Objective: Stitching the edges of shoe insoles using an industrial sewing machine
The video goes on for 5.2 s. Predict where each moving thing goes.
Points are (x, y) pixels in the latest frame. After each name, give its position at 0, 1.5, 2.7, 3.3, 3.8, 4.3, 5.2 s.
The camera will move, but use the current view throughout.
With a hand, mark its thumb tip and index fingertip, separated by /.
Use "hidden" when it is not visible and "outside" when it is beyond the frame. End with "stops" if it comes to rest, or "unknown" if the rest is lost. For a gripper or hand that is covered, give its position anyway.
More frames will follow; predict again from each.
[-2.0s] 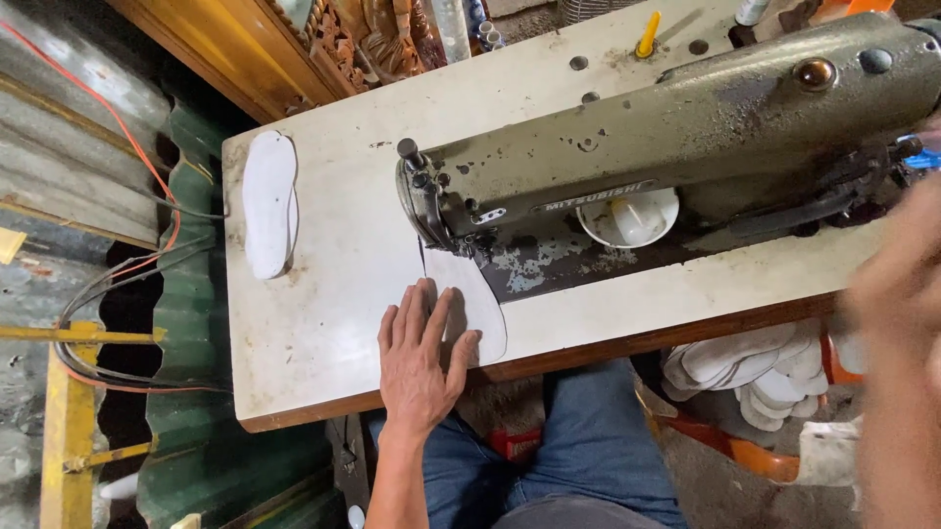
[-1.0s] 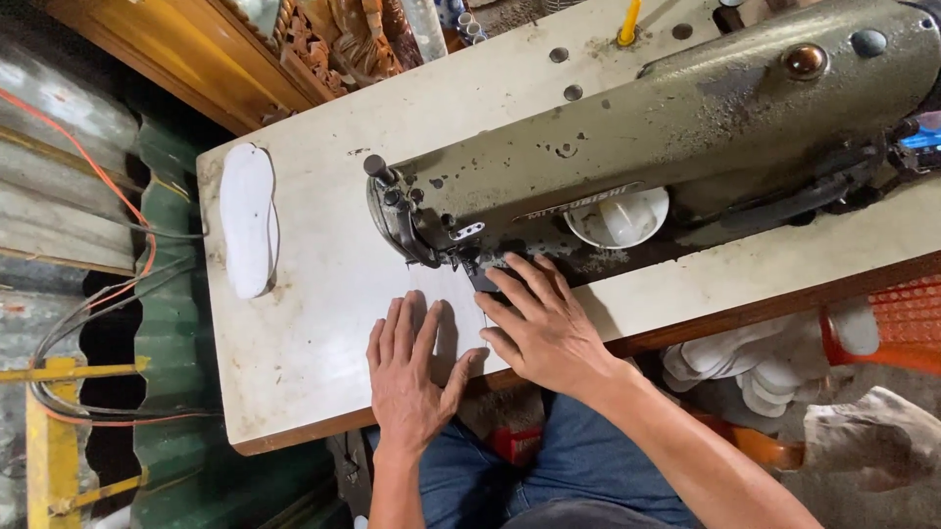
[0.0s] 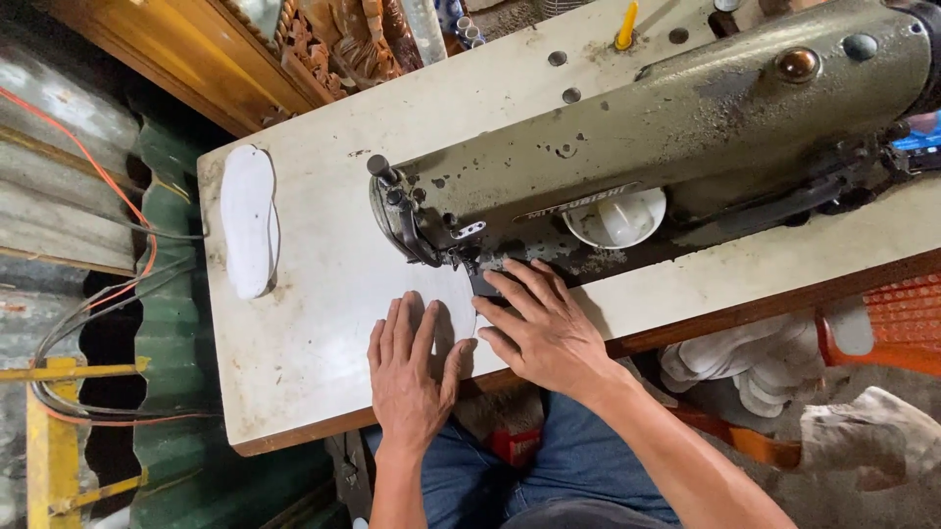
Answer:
white fabric insole: (443, 287) (434, 278) (397, 248) (396, 280) (399, 307) (420, 315) (428, 327)
left hand: (464, 344)/(435, 305) (424, 269)/(422, 235) (415, 280)/(398, 252) (422, 339)/(409, 305) (435, 352)/(411, 324) (450, 370)/(431, 339) (441, 408)/(424, 382)
right hand: (482, 332)/(476, 299) (483, 330)/(468, 294) (484, 322)/(468, 286) stops

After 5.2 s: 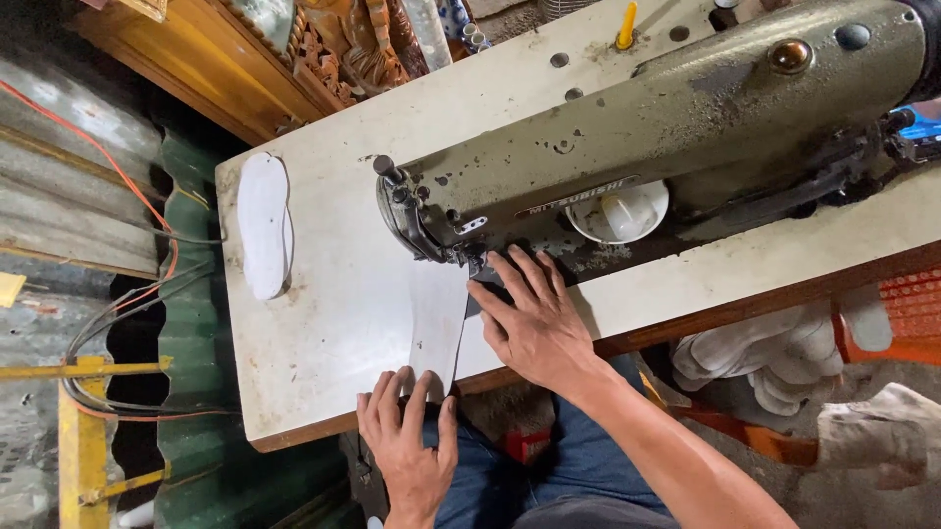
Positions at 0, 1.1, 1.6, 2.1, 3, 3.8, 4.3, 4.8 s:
white fabric insole: (437, 323) (447, 311) (448, 304) (451, 293) (451, 286) (449, 282) stops
left hand: (451, 402)/(433, 376) (455, 389)/(454, 375) (458, 381)/(456, 368) (460, 370)/(458, 353) (455, 352)/(456, 331) (457, 335)/(459, 307) (460, 324)/(460, 298) (454, 316)/(456, 290)
right hand: (489, 312)/(471, 283) (489, 312)/(475, 288) (490, 311)/(476, 288) (493, 313)/(480, 288) (501, 312)/(484, 291) (503, 314)/(485, 291) (504, 315)/(487, 292) (549, 390)/(530, 364)

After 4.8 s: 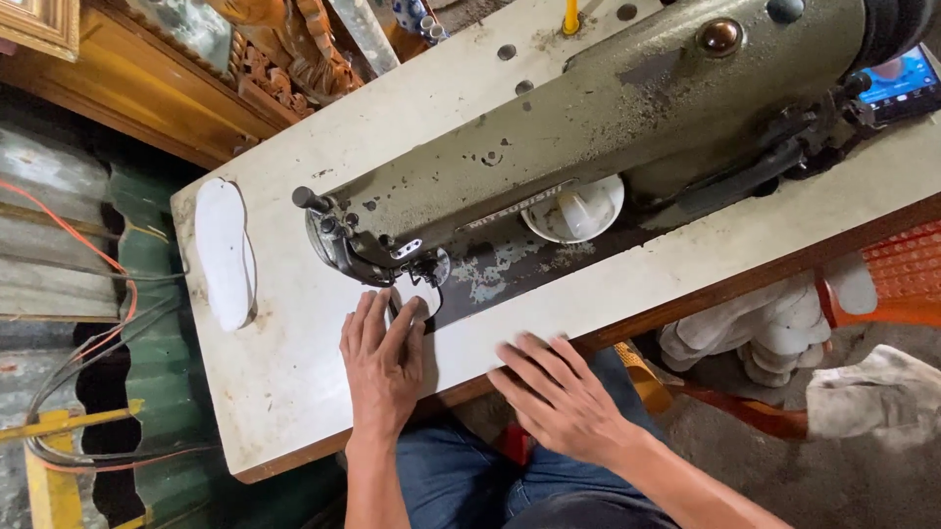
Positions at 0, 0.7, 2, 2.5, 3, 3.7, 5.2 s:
white fabric insole: (407, 289) (419, 276) (355, 219) (351, 225) (357, 221) (354, 216) (197, 254)
white fabric insole: hidden hidden (742, 319) (740, 355) (734, 333) (777, 327) (717, 370)
left hand: (417, 329)/(415, 303) (409, 308)/(400, 291) (408, 297)/(393, 266) (398, 312)/(375, 287) (408, 310)/(398, 282) (411, 309)/(399, 276) (189, 282)/(178, 272)
right hand: (516, 397)/(493, 374) (696, 344)/(710, 326) (757, 325)/(765, 323) (752, 358)/(763, 353) (749, 319)/(760, 327) (794, 328)/(809, 325) (731, 386)/(741, 383)

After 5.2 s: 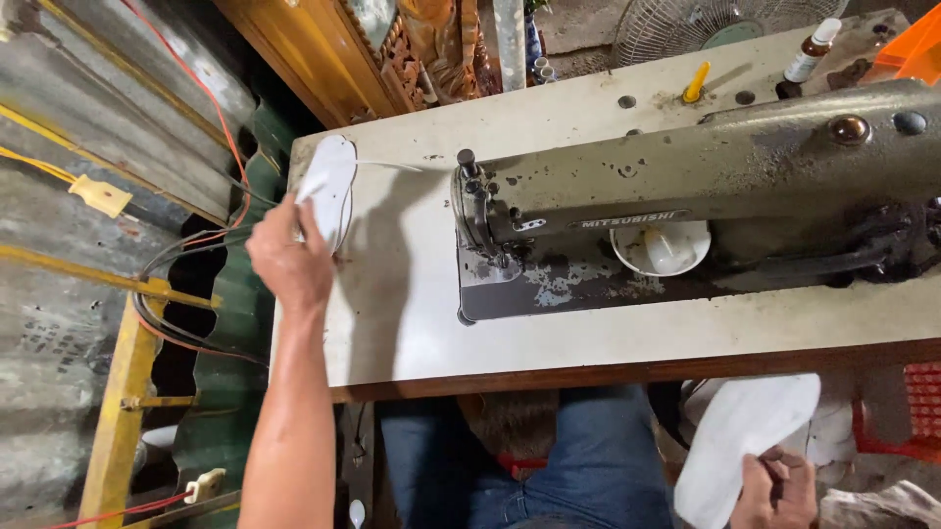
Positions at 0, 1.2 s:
white fabric insole: (740, 441) (660, 472)
left hand: (305, 204)/(299, 193) (307, 214)/(312, 213)
right hand: (751, 461)/(761, 460) (670, 486)/(677, 492)

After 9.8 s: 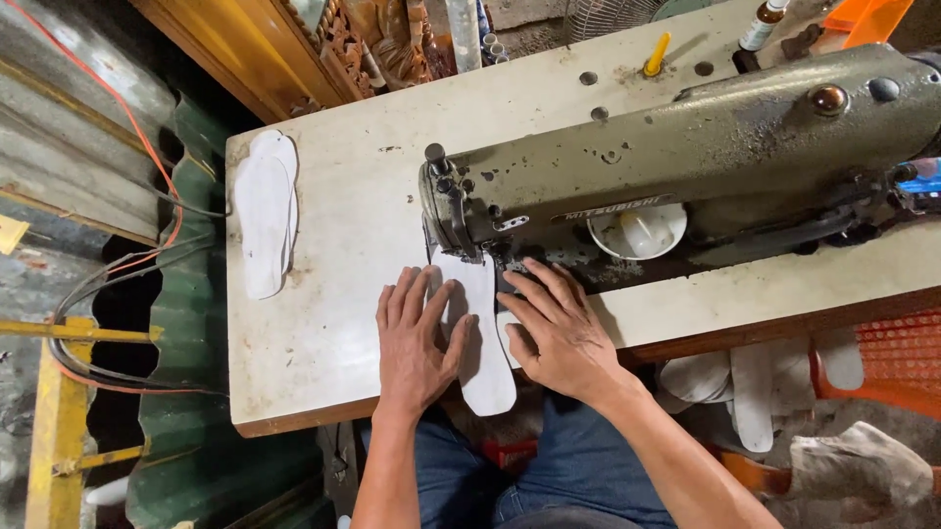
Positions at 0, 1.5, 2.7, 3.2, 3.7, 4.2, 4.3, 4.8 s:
white fabric insole: (475, 326) (477, 307) (473, 297) (473, 294) (474, 291) stops
left hand: (471, 316)/(454, 285) (471, 318)/(455, 285) (472, 318)/(457, 285) (471, 318)/(458, 287) (473, 318)/(458, 287) (476, 319)/(460, 288) (477, 320)/(460, 288) (495, 336)/(466, 289)

